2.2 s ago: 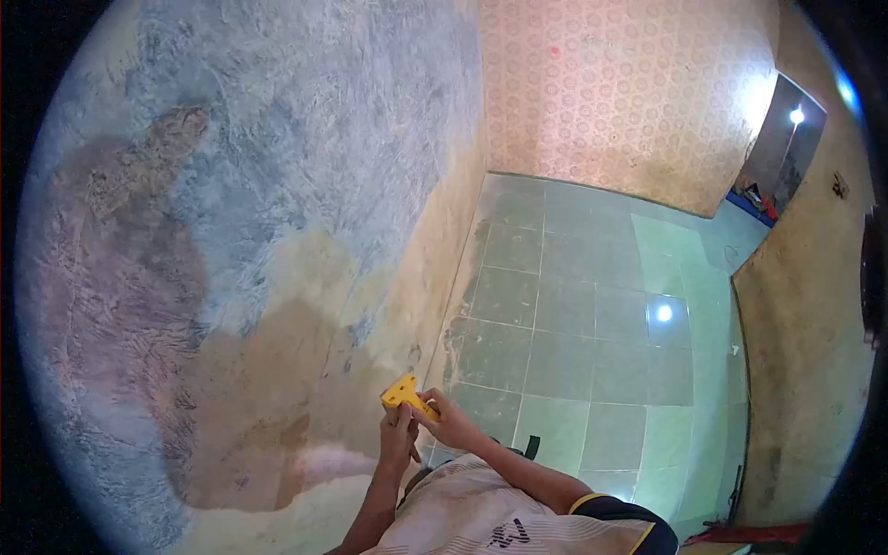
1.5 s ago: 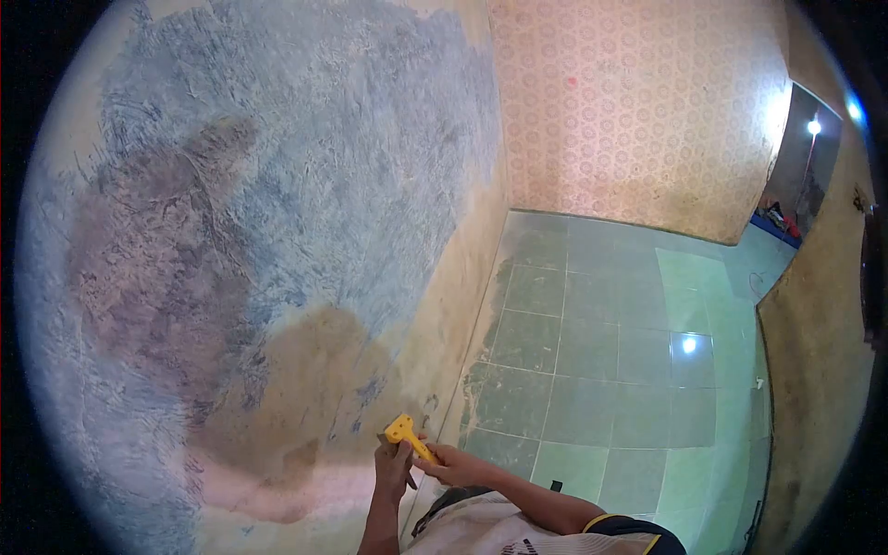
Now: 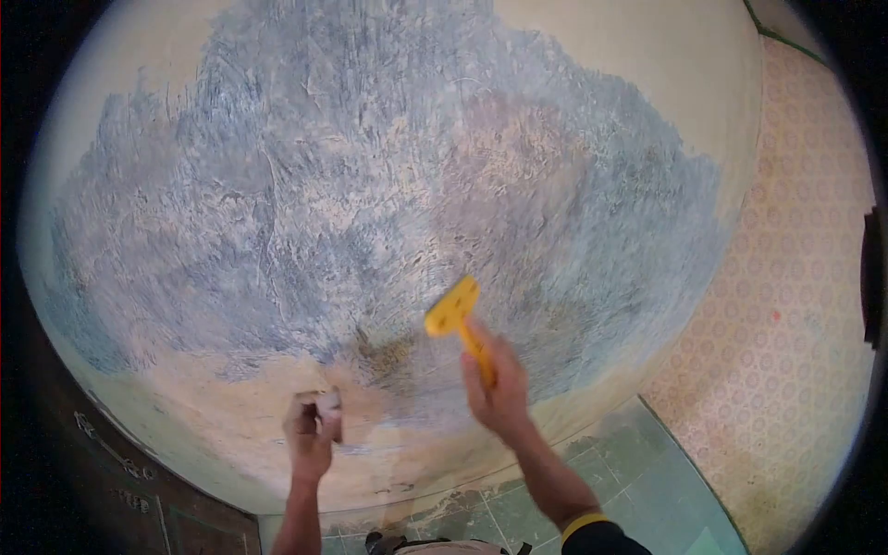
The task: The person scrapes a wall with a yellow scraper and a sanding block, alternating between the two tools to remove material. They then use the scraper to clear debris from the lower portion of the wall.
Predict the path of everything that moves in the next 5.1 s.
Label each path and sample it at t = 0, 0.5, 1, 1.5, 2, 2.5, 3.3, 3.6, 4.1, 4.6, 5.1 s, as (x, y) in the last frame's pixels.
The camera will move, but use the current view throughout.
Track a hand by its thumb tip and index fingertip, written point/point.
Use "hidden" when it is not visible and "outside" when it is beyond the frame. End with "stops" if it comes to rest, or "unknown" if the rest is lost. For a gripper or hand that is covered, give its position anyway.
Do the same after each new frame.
yellow scraper: (457, 314) (554, 77) (539, 57) (541, 72) (541, 56) (550, 62) (551, 71) (553, 77) (548, 78) (542, 70) (512, 27)
sanding block: (327, 413) (311, 195) (327, 195) (406, 189) (406, 191) (401, 193) (405, 187) (405, 187) (408, 186) (408, 186) (406, 202)
left hand: (337, 412)/(327, 401) (313, 198)/(310, 182) (332, 196)/(333, 183) (420, 194)/(410, 179) (413, 197)/(402, 184) (407, 198)/(394, 187) (415, 190)/(398, 186) (416, 195)/(397, 189) (418, 189)/(398, 184) (418, 188)/(398, 188) (413, 207)/(395, 201)
right hand: (466, 356)/(474, 318) (554, 112)/(544, 67) (549, 84)/(531, 40) (554, 104)/(536, 59) (548, 94)/(539, 46) (558, 102)/(552, 54) (562, 107)/(546, 53) (558, 114)/(553, 67) (556, 118)/(541, 65) (556, 101)/(547, 64) (528, 43)/(521, 19)

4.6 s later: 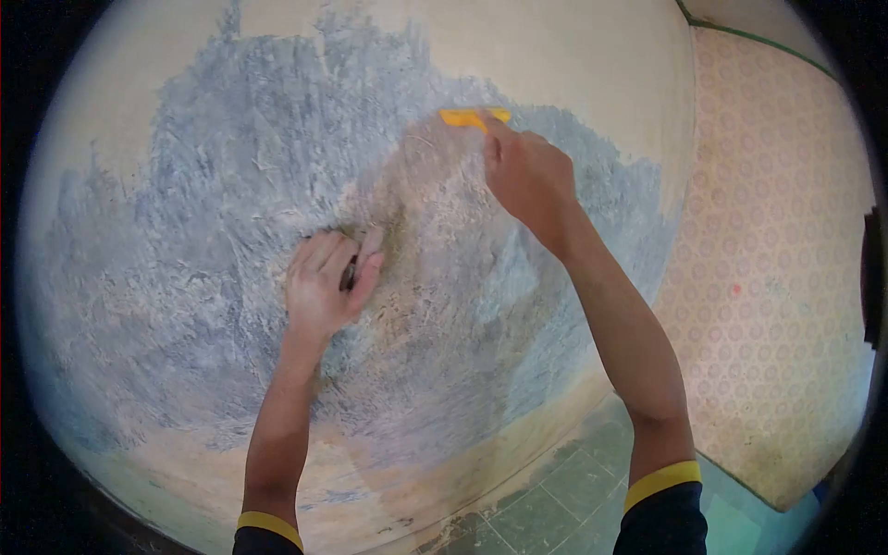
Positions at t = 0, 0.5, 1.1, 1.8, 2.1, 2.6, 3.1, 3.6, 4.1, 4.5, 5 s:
yellow scraper: (480, 119) (450, 83) (366, 62) (373, 74) (375, 78) (377, 80) (370, 55) (362, 58) (369, 69) (363, 53) (357, 44)
sanding block: (365, 253) (365, 267) (353, 277) (285, 283) (287, 293) (289, 289) (249, 160) (255, 173) (253, 177) (256, 180) (257, 186)
left hand: (374, 254)/(356, 255) (372, 271)/(355, 267) (363, 289)/(343, 289) (290, 290)/(272, 293) (292, 300)/(276, 299) (294, 294)/(283, 289) (242, 180)/(237, 153) (249, 186)/(244, 163) (244, 189)/(240, 169) (252, 193)/(243, 178) (254, 197)/(247, 180)
right hand: (495, 149)/(484, 112) (467, 99)/(458, 73) (380, 96)/(362, 67) (377, 112)/(359, 73) (389, 119)/(370, 75) (389, 119)/(371, 80) (372, 96)/(356, 53) (375, 98)/(355, 56) (385, 108)/(368, 70) (379, 85)/(359, 47) (370, 77)/(354, 39)

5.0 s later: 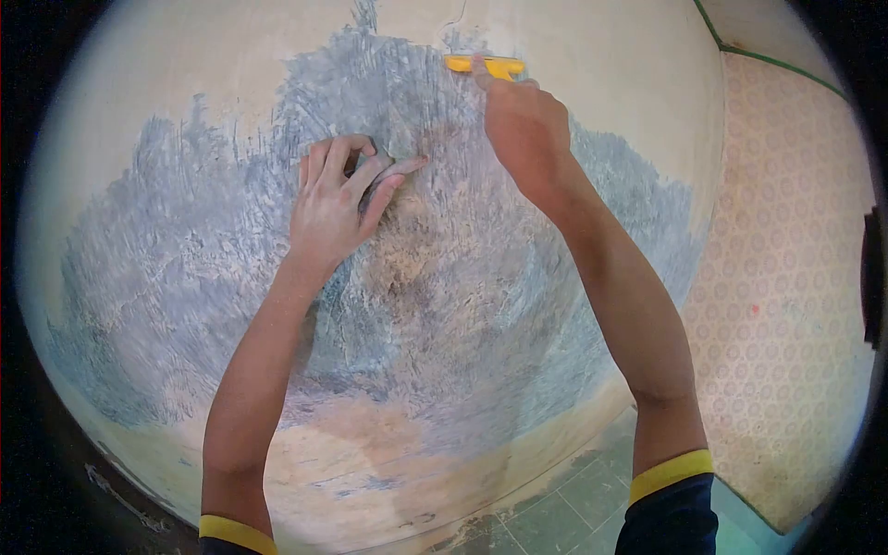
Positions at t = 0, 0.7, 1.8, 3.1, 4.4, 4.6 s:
yellow scraper: (491, 68) (489, 79) (497, 65) (482, 40) (444, 51) (469, 47)
right hand: (501, 98)/(486, 62) (497, 105)/(485, 73) (503, 95)/(492, 55) (485, 73)/(472, 33) (473, 68)/(463, 45) (484, 63)/(474, 45)

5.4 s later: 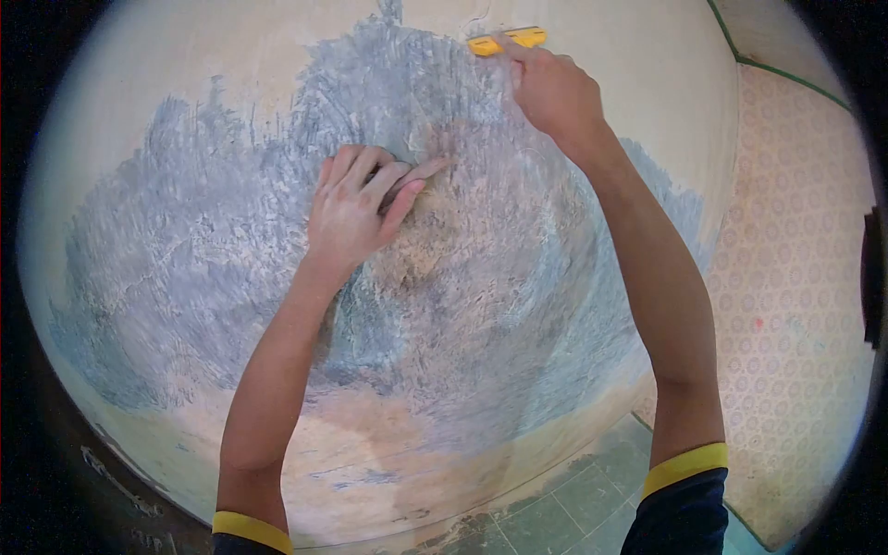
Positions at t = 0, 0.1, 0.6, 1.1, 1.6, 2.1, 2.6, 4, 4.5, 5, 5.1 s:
yellow scraper: (508, 44) (510, 44) (516, 45) (533, 67) (514, 391) (524, 488) (476, 518) outside outside (418, 544) (433, 537)
sanding block: (422, 172) (410, 169) (435, 194) (427, 199) (418, 187) (489, 461) outside outside outside outside outside
left hand: (414, 183)/(408, 170) (414, 181)/(402, 172) (426, 202)/(414, 188) (424, 210)/(418, 192) (411, 196)/(405, 183) (496, 465)/(494, 458) (469, 539)/(469, 536) outside outside outside outside
right hand: (527, 75)/(505, 49) (525, 66)/(503, 40) (538, 68)/(508, 36) (543, 93)/(530, 60) (519, 406)/(511, 385) (512, 501)/(510, 510) (471, 535)/(473, 538) outside outside outside (424, 550)/(429, 545)

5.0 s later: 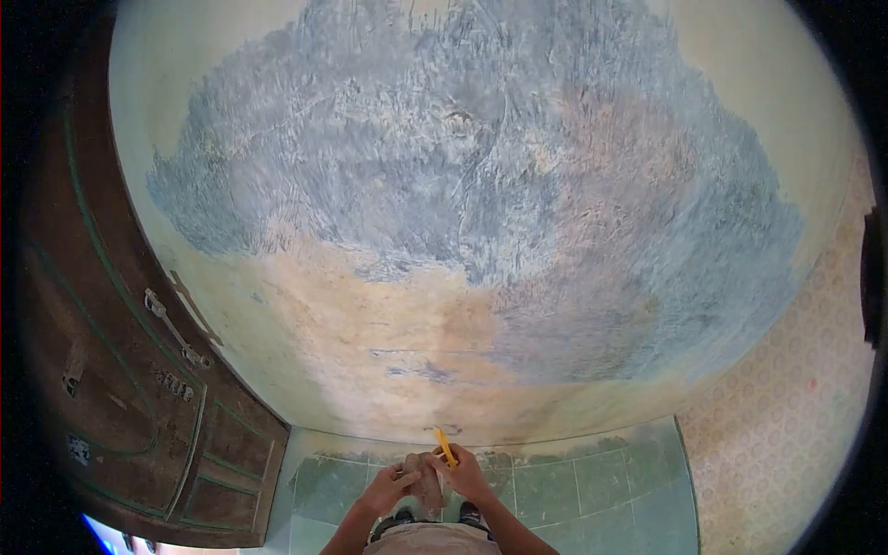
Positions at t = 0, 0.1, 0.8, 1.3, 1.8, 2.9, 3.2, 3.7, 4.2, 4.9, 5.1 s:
yellow scraper: (444, 444) (461, 441) (532, 426) (538, 418) (506, 384) (587, 186) (583, 190) (577, 200) stops
sanding block: (427, 480) (424, 464) (326, 82) outside (536, 131) (525, 182) (528, 182) (548, 213) (547, 225) (545, 225) (541, 232)
left hand: (417, 473)/(420, 471) (417, 462)/(418, 458) (345, 102)/(341, 84) (423, 30)/(438, 4) (524, 174)/(547, 155) (524, 221)/(541, 197) (529, 216)/(542, 202) (552, 199)/(544, 187) (553, 184)/(561, 198) stops
right hand: (427, 460)/(436, 456) (447, 450)/(453, 448) (520, 438)/(520, 439) (527, 428)/(525, 436) (514, 398)/(511, 391) (578, 223)/(575, 180) (570, 221)/(572, 179) (559, 229)/(565, 188) stops

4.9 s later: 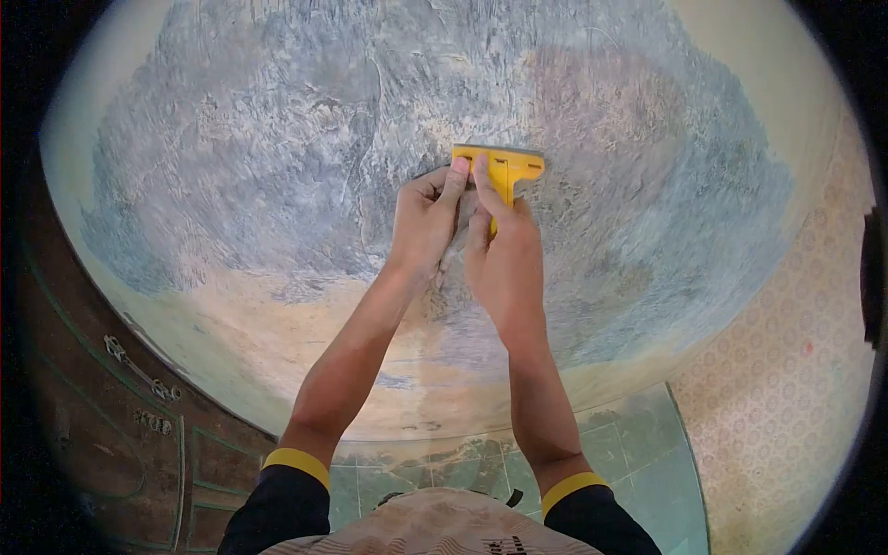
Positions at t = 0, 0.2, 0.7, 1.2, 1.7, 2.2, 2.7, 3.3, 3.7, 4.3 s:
yellow scraper: (501, 173) (499, 180) (511, 189) (531, 179) (539, 173) (501, 162) (486, 156) (481, 140) (482, 154) (483, 334)
sanding block: (459, 222) (454, 232) (467, 239) (486, 229) (495, 223) (458, 222) (443, 218) (436, 210) (438, 216) (452, 362)
left hand: (461, 166)/(484, 185) (457, 167)/(482, 189) (472, 174)/(492, 195) (497, 166)/(512, 193) (503, 164)/(517, 190) (461, 154)/(481, 180) (441, 147)/(463, 164) (435, 134)/(462, 157) (437, 142)/(462, 164) (467, 340)/(460, 352)
right hand: (483, 215)/(482, 161) (478, 221)/(477, 165) (492, 229)/(489, 176) (511, 216)/(512, 165) (521, 211)/(520, 162) (476, 199)/(477, 145) (469, 204)/(458, 148) (460, 186)/(456, 127) (463, 201)/(455, 145) (476, 361)/(471, 335)

